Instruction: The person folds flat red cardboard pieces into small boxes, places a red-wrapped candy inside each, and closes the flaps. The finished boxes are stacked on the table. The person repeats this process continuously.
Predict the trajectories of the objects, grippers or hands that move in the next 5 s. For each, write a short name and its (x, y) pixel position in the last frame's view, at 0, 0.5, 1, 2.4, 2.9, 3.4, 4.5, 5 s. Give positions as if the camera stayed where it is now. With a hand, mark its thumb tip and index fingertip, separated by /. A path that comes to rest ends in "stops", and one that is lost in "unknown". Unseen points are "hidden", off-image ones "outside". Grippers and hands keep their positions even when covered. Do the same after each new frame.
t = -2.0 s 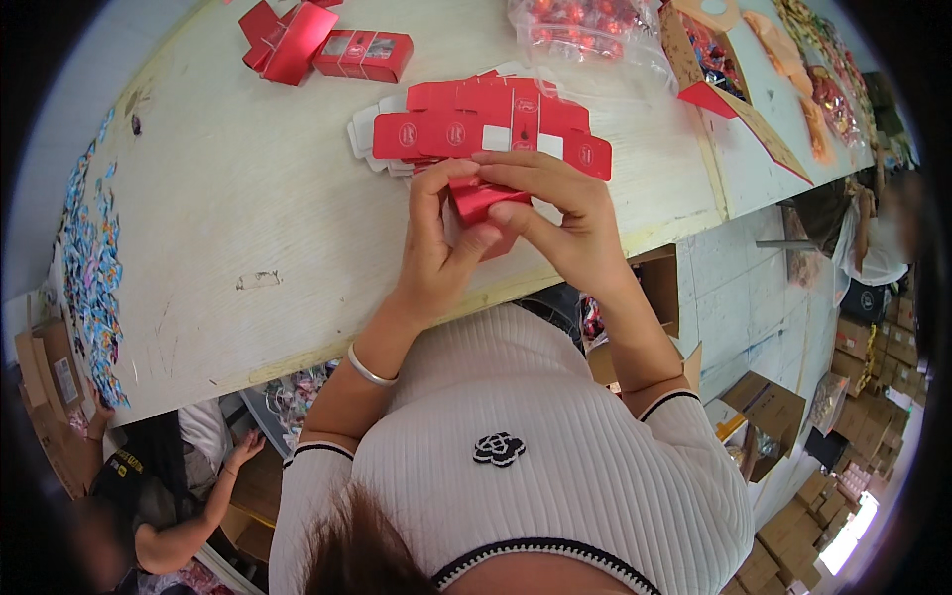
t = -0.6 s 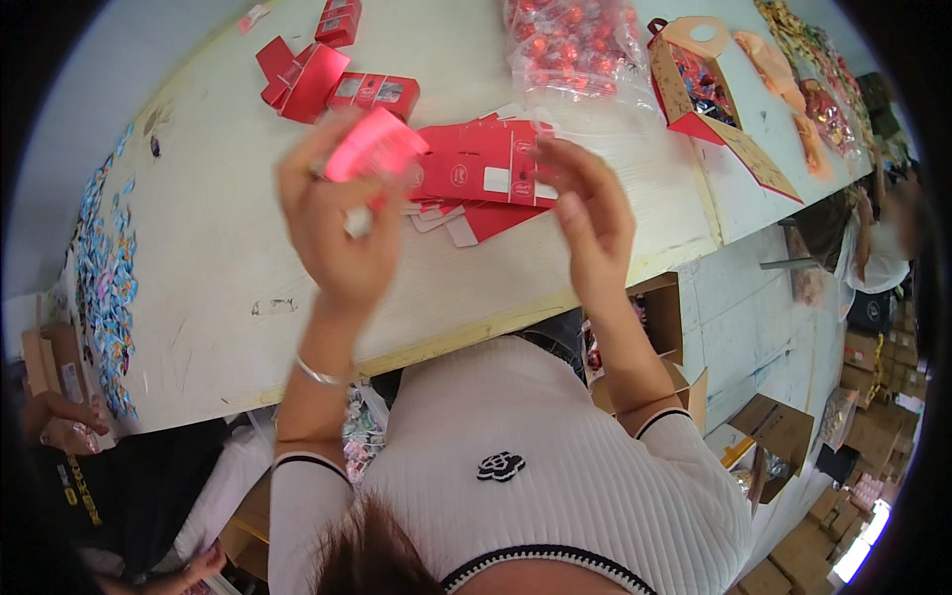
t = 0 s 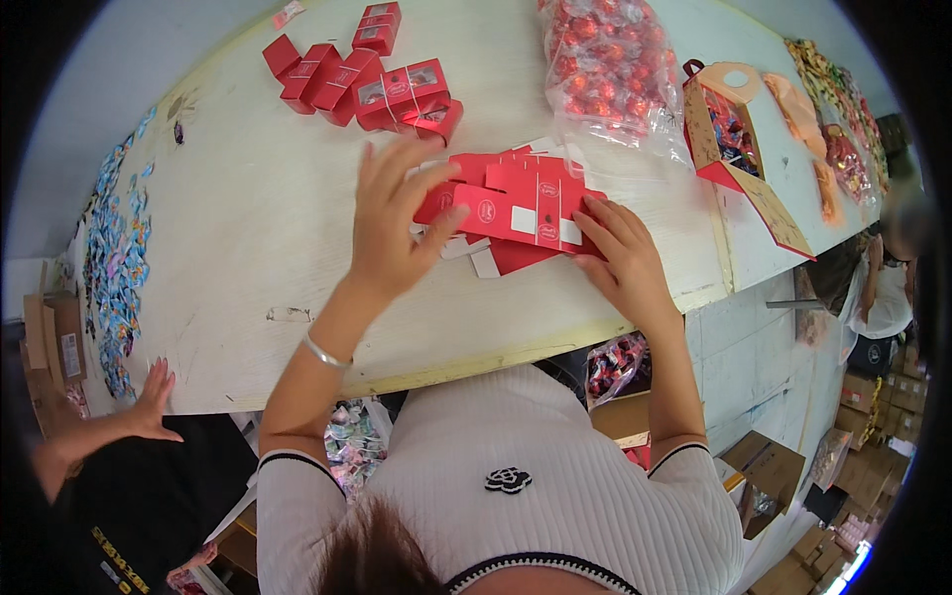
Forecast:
small red cardboard box: (513, 205) (492, 215) (551, 248) (532, 262) (527, 271) (528, 279) (518, 287) (439, 267)
left hand: (469, 209)/(452, 164) (502, 294)/(535, 177) (539, 373)/(559, 247) (545, 262)/(515, 207) (550, 275)/(515, 184) (549, 271)/(533, 192) (496, 271)/(504, 203) (404, 236)/(468, 226)
right hand: (585, 252)/(589, 215) (562, 242)/(532, 249) (551, 289)/(573, 230) (575, 240)/(568, 190) (561, 225)/(543, 193) (562, 231)/(544, 205) (559, 215)/(538, 196) (575, 109)/(573, 77)

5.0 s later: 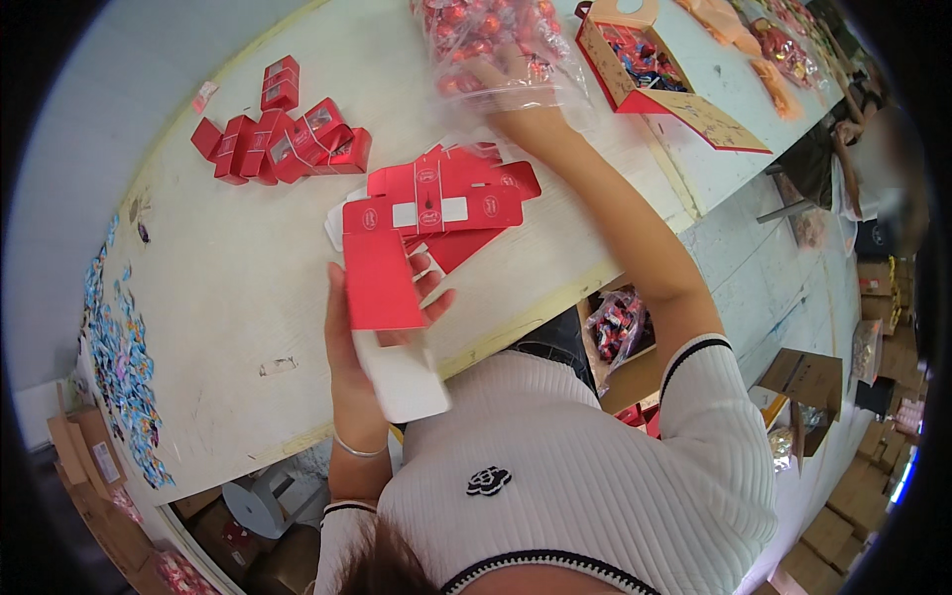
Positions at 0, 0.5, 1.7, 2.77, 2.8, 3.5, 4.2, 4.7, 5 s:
small red cardboard box: (384, 286) (399, 236) (410, 270) (556, 254) (550, 261) (397, 308) (383, 306) (384, 320) (387, 323)
red-wrapped candies: hidden (602, 186) (453, 269) hidden hidden hidden hidden hidden hidden
left hand: (337, 268)/(397, 240) (337, 224)/(385, 202) (379, 217)/(424, 203) (500, 281)/(446, 204) (490, 274)/(442, 185) (471, 265)/(415, 223) (485, 270)/(387, 190) (485, 271)/(408, 189) (486, 269)/(420, 190)
right hand: (479, 95)/(465, 66) (584, 200)/(612, 149) (490, 317)/(465, 248) (600, 173)/(539, 169) (588, 175)/(528, 167) (464, 239)/(440, 216) (462, 232)/(427, 215) (445, 227)/(417, 207) (448, 233)/(429, 215)

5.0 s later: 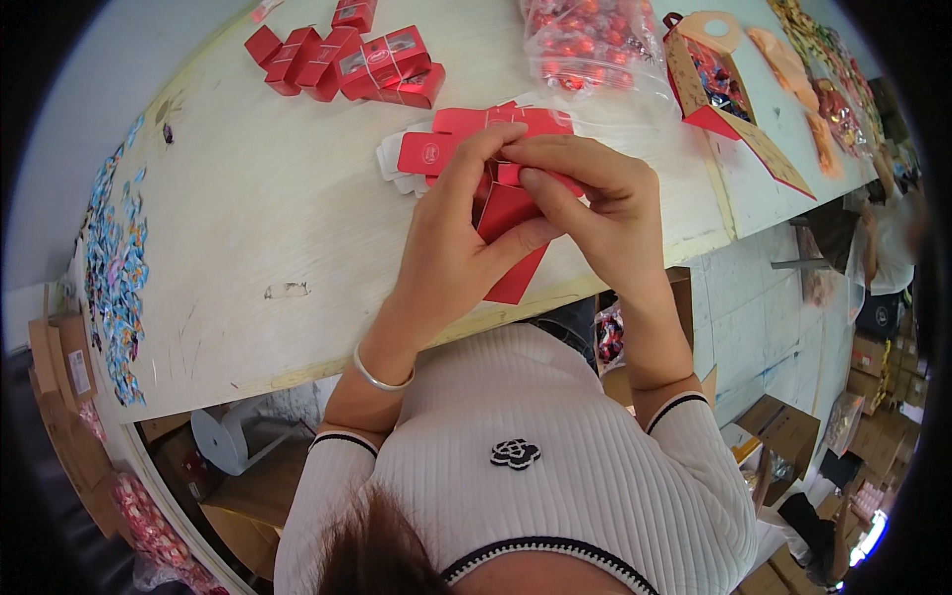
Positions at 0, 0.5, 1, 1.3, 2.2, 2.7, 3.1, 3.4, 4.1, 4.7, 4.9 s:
small red cardboard box: (513, 231) (496, 230) (334, 12) outside stops
small red cardboard box: (469, 134) (469, 134) (469, 134) (523, 144) (475, 153) (532, 215) (539, 212) (537, 216) (581, 169) (600, 175) (598, 167)
left hand: (558, 225)/(513, 129) (527, 199)/(489, 147) (375, 7)/outside (488, 155)/(484, 113) (513, 263)/(508, 171) (469, 230)/(486, 149) (513, 266)/(548, 201) (527, 265)/(548, 199) (569, 217)/(496, 88) (555, 203)/(547, 146) (555, 198)/(527, 102)
right hand: (534, 178)/(519, 155) (543, 193)/(511, 173) (610, 151)/(608, 135) (565, 186)/(567, 159) (518, 195)/(515, 111) (563, 170)/(545, 128) (530, 195)/(546, 147) (519, 213)/(537, 179) (593, 142)/(592, 96) (607, 148)/(599, 121) (596, 166)/(587, 131)

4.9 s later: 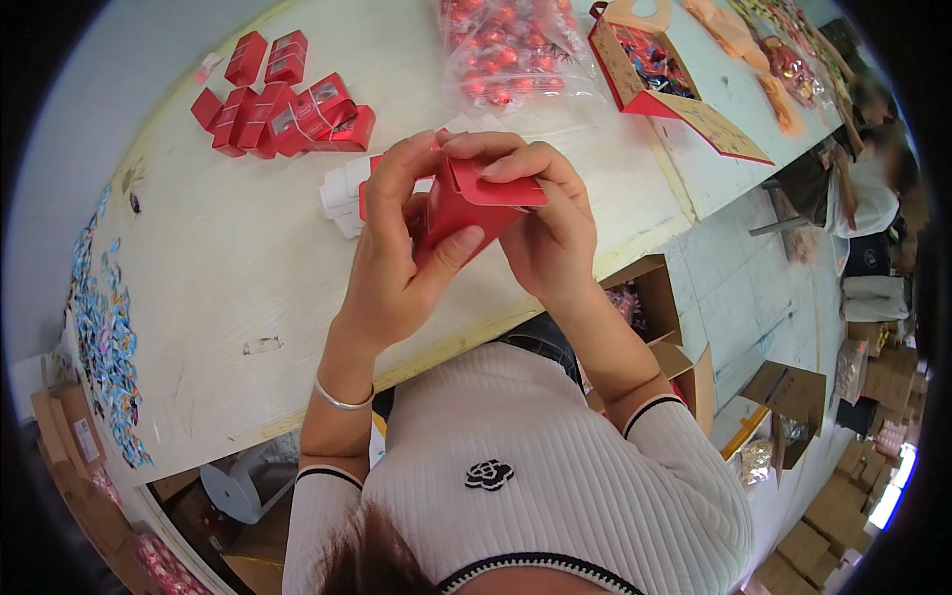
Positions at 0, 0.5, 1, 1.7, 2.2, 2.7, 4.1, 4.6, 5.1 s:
small red cardboard box: (473, 208) (455, 220) (434, 231) (421, 266) (389, 218) (373, 227) (427, 384) (353, 386) (446, 236)
red-wrapped candy: hidden hidden hidden hidden (512, 107) (449, 370) (465, 373) (468, 386) (505, 272)
red-wrapped candy: hidden hidden hidden hidden (533, 113) (487, 232) hidden hidden hidden
left hand: (476, 227)/(431, 138) (467, 240)/(425, 147) (449, 217)/(412, 138) (382, 225)/(425, 194) (308, 191)/(371, 173) (305, 210)/(358, 183) (382, 341)/(441, 330) (305, 357)/(369, 322) (369, 223)/(433, 184)
right hand: (513, 187)/(493, 155) (483, 174)/(449, 150) (451, 204)/(427, 165) (517, 121)/(508, 102) (535, 119)/(525, 104) (487, 248)/(477, 209) (475, 380)/(454, 363) (484, 407)/(464, 382) (522, 313)/(513, 241)

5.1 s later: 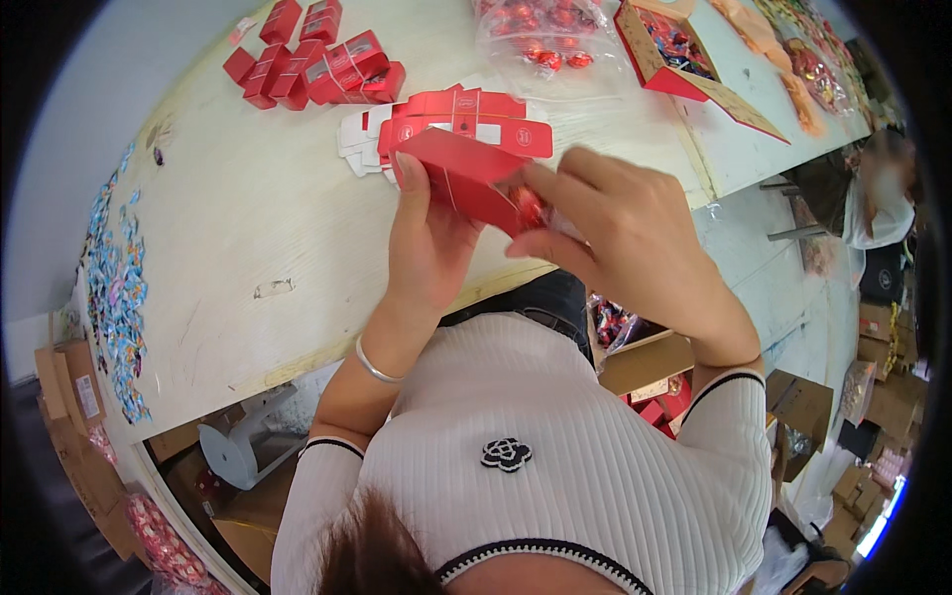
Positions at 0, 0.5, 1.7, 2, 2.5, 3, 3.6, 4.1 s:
small red cardboard box: (469, 178) (445, 159) (439, 184) (416, 136) (425, 133) (418, 145) (413, 166) (401, 183)
red-wrapped candy: hidden (507, 132) (459, 132) (449, 133) hidden hidden hidden hidden
left hand: (394, 154)/(459, 127) (398, 134)/(455, 123) (434, 172)/(487, 127) (468, 169)/(393, 104) (479, 189)/(446, 150) (471, 192)/(394, 126) (473, 186)/(427, 119) (455, 178)/(417, 117)
right hand: (540, 247)/(534, 172) (533, 167)/(521, 93) (499, 120)/(478, 104) (490, 151)/(496, 82) (500, 113)/(460, 105) (462, 136)/(432, 119) (471, 139)/(449, 116) (451, 151)/(431, 131)

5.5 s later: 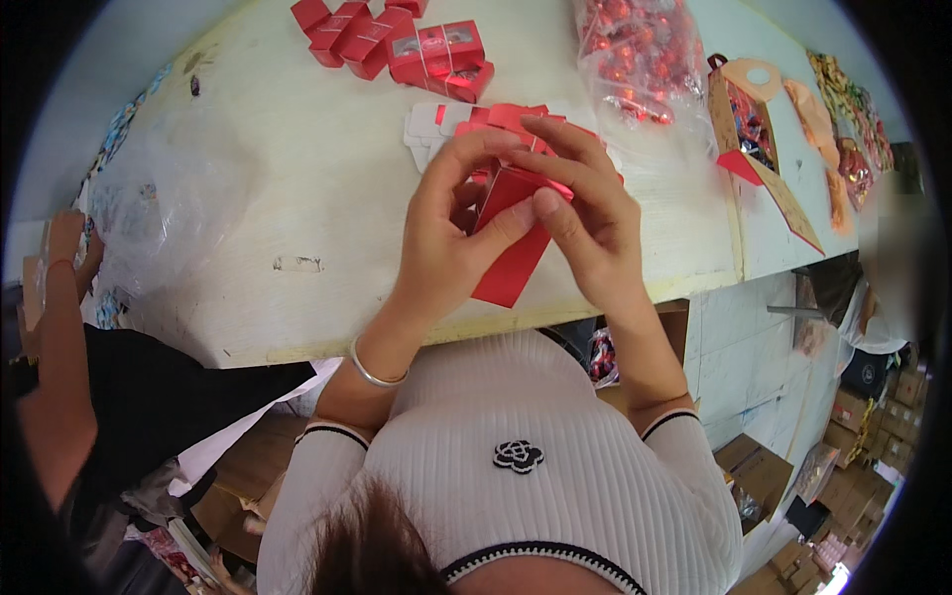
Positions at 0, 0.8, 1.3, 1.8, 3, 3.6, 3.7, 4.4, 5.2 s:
small red cardboard box: (513, 231) (390, 1) stops
flat red box blanks: (509, 125) (509, 125) (509, 125) (519, 150) (520, 167) (664, 217) (676, 223) stops
small red cardboard box: hidden hidden hidden hidden hidden (508, 201) (504, 199) (530, 194) (513, 207)
left hand: (536, 204)/(515, 142) (418, 2)/outside (411, 552)/(436, 484) outside (531, 201)/(527, 164) (491, 236)/(476, 176) (491, 232)/(469, 177) (526, 263)/(507, 179) (491, 201)/(498, 130)
right hand: (537, 199)/(524, 154) (647, 141)/(646, 130) (621, 124)/(627, 97) (554, 194)/(562, 150) (549, 231)/(562, 185) (624, 242)/(635, 210) (608, 240)/(619, 206) (540, 213)/(561, 186) (601, 194)/(602, 114)

